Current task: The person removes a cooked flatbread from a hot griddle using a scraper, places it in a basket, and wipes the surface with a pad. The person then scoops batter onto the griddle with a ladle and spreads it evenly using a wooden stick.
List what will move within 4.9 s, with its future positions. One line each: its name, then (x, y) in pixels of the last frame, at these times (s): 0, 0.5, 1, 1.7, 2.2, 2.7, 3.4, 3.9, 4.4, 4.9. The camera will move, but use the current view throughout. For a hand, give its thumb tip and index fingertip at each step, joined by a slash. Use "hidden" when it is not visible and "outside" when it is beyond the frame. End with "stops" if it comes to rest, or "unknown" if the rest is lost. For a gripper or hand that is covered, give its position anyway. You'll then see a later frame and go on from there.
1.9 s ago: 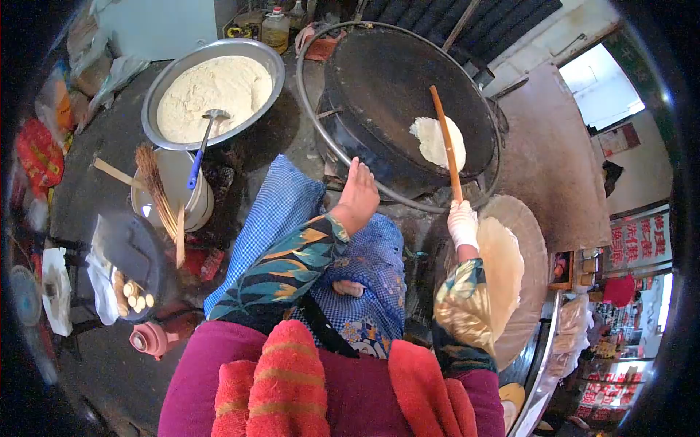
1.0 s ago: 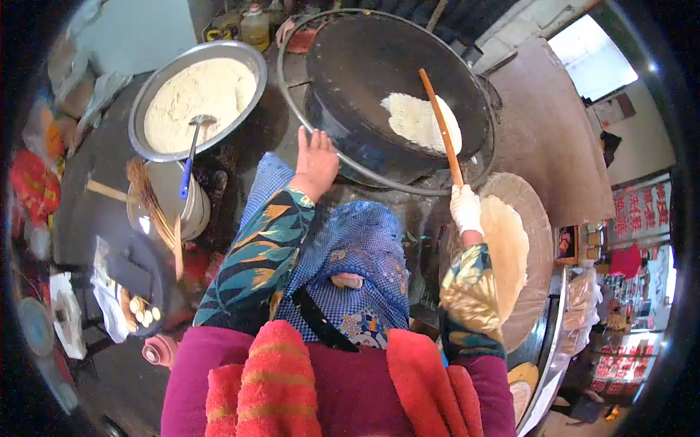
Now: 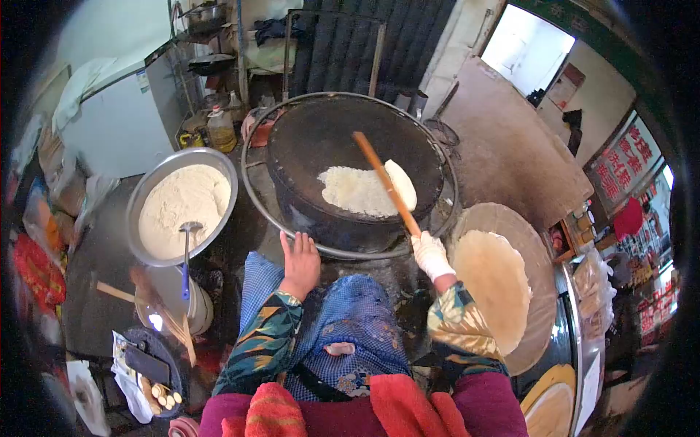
wooden spreading stick: (387, 184) (403, 188) (394, 182) (403, 185) (382, 186) (399, 177) (373, 187) (395, 176) (390, 187) (399, 175)
round rotating griddle with ring rail: (353, 164) (350, 165) (352, 154) (339, 163) (348, 154) (363, 157) (359, 156) (342, 161) (342, 159) (351, 157)
left hand: (312, 255)/(308, 237) (317, 260)/(315, 241) (298, 250)/(297, 231) (305, 255)/(304, 236) (286, 243)/(289, 223) (272, 239)/(268, 216) (310, 257)/(310, 240) (292, 247)/(290, 230) (315, 256)/(312, 233) (305, 251)/(303, 233)
right hand: (413, 240)/(421, 244) (424, 240)/(432, 243) (421, 232)/(428, 237) (423, 236)/(431, 240) (419, 236)/(424, 243) (418, 230)/(421, 236) (414, 242)/(419, 245) (417, 231)/(424, 236) (420, 235)/(428, 239) (421, 226)/(428, 230)

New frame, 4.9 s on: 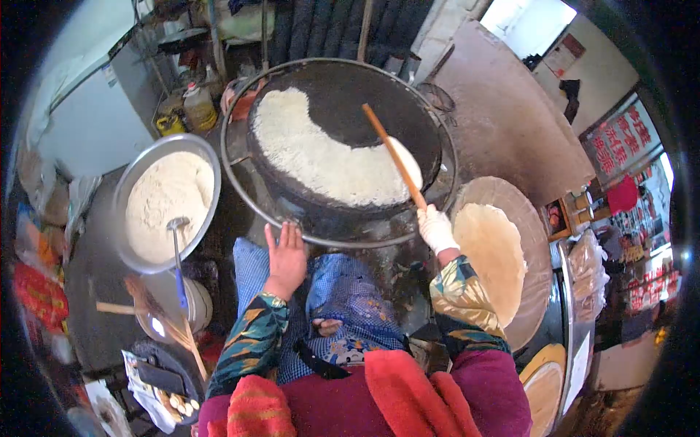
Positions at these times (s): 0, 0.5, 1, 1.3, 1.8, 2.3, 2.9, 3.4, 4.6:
wooden spreading stick: (396, 156) (393, 161) (379, 165) (377, 162) (390, 158) (385, 167) (386, 164) (391, 162) (371, 171)
round rotating griddle with ring rail: (343, 142) (340, 139) (321, 148) (318, 148) (318, 152) (321, 157) (324, 150) (365, 141) (357, 141)
left hand: (299, 249)/(295, 229) (269, 233)/(266, 217) (306, 252)/(302, 232) (293, 246)/(288, 227) (270, 228)/(263, 212) (320, 258)/(317, 238) (288, 243)/(284, 224) (315, 264)/(311, 237) (314, 260)/(314, 237)
right hand: (420, 213)/(428, 216) (421, 217)/(430, 219) (418, 224)/(427, 225) (417, 222)/(423, 225) (417, 214)/(426, 216) (418, 219)/(427, 224) (418, 218)/(425, 221) (416, 220)/(422, 223) (412, 225)/(417, 228)

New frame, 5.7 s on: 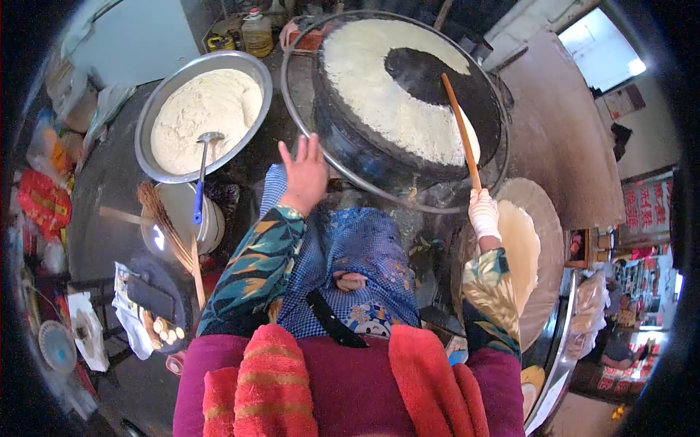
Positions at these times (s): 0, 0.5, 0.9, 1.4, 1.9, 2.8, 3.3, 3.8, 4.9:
wooden spreading stick: (462, 131) (455, 136) (465, 137) (454, 138) (452, 125) (462, 135) (461, 137) (432, 135) (456, 141)
round rotating griddle with ring rail: (405, 98) (393, 103) (391, 103) (391, 101) (393, 97) (394, 95) (395, 98) (395, 100) (427, 100)
left hand: (319, 167)/(320, 146) (342, 188)/(343, 167) (323, 172)/(325, 152) (362, 196)/(365, 175) (352, 201)/(354, 178) (325, 171)/(325, 152) (352, 204)/(354, 181) (323, 178)/(323, 157) (325, 168)/(330, 152)
right hand: (472, 191)/(477, 199) (469, 197)/(475, 205) (474, 197)/(480, 203) (472, 200)/(477, 208) (467, 197)/(474, 201) (475, 199)/(481, 204) (473, 199)/(479, 204) (468, 200)/(476, 203) (468, 206)/(472, 212)

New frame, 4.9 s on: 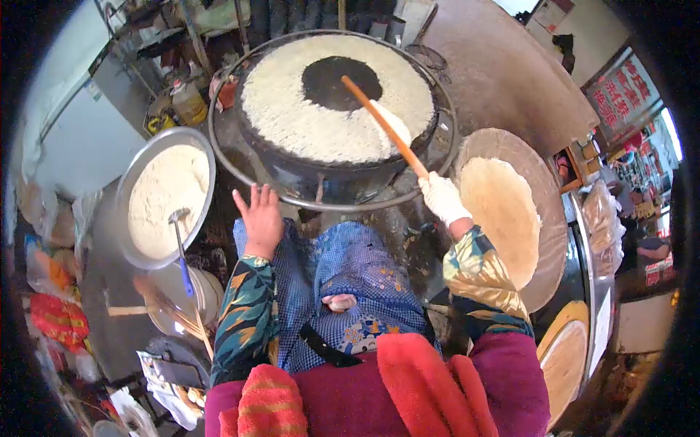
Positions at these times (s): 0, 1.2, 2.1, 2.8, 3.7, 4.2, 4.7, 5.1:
wooden spreading stick: (385, 127) (360, 121) (373, 122) (354, 120) (374, 119) (386, 108) (394, 110) (374, 108)
round rotating griddle with ring rail: (337, 104) (312, 105) (297, 114) (300, 115) (349, 98) (347, 97) (348, 95) (333, 96)
lump of dough: (392, 125) (357, 110) (355, 101) (351, 94) (367, 89) (378, 84) (381, 86) (370, 88)
left hand: (271, 207)/(271, 191) (277, 214)/(271, 195) (316, 228)/(309, 206) (281, 215)/(272, 197) (325, 234)/(315, 203) (278, 217)/(269, 192) (298, 219)/(291, 190) (286, 214)/(280, 194)
right hand: (423, 183)/(431, 187) (412, 171)/(423, 174) (421, 176)/(433, 180) (408, 172)/(418, 176) (413, 167)/(420, 171) (419, 160)/(425, 165) stops

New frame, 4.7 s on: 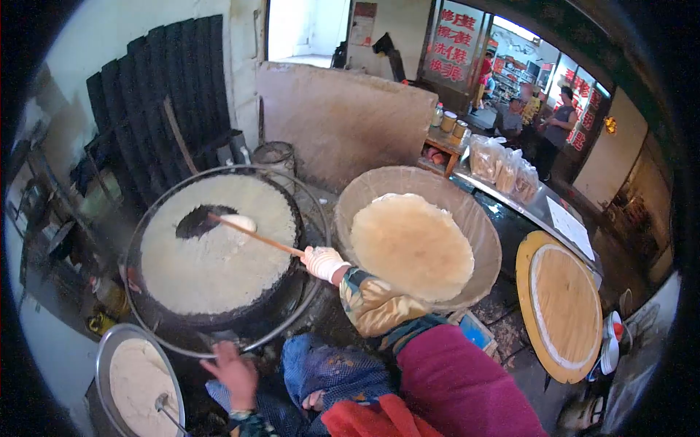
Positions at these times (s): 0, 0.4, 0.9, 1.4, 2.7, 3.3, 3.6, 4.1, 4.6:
wooden spreading stick: (259, 237) (245, 244) (264, 240) (248, 252) (258, 243) (259, 245) (261, 244) (249, 259) (275, 253)
round rotating griddle with ring rail: (219, 249) (211, 256) (209, 257) (200, 267) (208, 270) (215, 253) stops
lump of dough: (238, 224) (233, 230) (240, 229) (235, 236) (242, 234) (238, 235) stops
left hand: (245, 364)/(226, 346) (234, 366)/(220, 353) (190, 360)/(181, 352) (256, 359)/(243, 348) (240, 368)/(226, 352) (217, 361)/(202, 347) (270, 362)/(254, 348) (236, 365)/(221, 351) (212, 359)/(210, 360)
right hand: (302, 259)/(311, 258) (301, 263)/(311, 260) (318, 261)/(326, 257) (306, 264)/(315, 260) (313, 261)/(321, 257) (315, 263)/(323, 260) (315, 261)/(323, 260) (312, 268)/(320, 264) (337, 261)/(343, 261)

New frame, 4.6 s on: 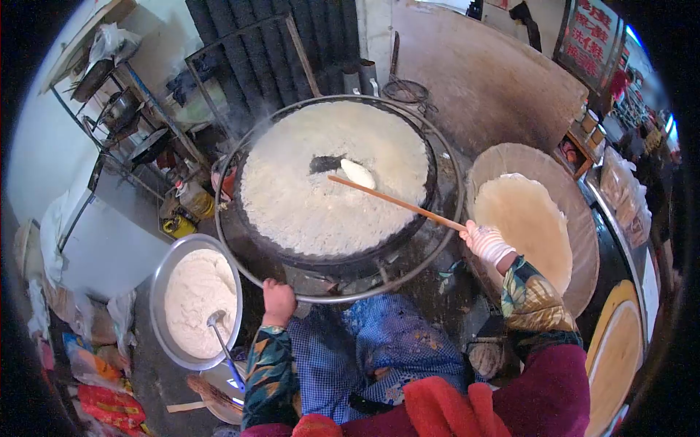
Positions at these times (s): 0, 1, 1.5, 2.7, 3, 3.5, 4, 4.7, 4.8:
wooden spreading stick: (398, 202) (372, 217) (360, 213) (340, 216) (342, 221) (325, 204) (365, 228) (367, 177) (329, 196)
metal ladle with blue handle: (225, 350) (225, 350) (225, 350) (199, 303) (266, 209) (319, 197) (242, 240) (228, 334) (229, 336)
lump of dough: (358, 174) (340, 169) (330, 166) (317, 156) (313, 161) (314, 161) (227, 203) (217, 314) (217, 315)
left hand: (289, 296)/(287, 295) (253, 278)/(251, 277) (369, 341)/(360, 319) (223, 343)/(212, 332) (279, 254)/(266, 236) (337, 228)/(332, 218) (239, 274)/(252, 261) (228, 354)/(226, 351) (220, 355)/(214, 350)
right hand: (462, 233)/(466, 235) (396, 280)/(397, 266) (380, 263)/(381, 250) (350, 272)/(353, 259) (357, 272)/(356, 260) (333, 285)/(334, 272) (396, 283)/(392, 271) (398, 223)/(396, 215) (366, 248)/(364, 243)

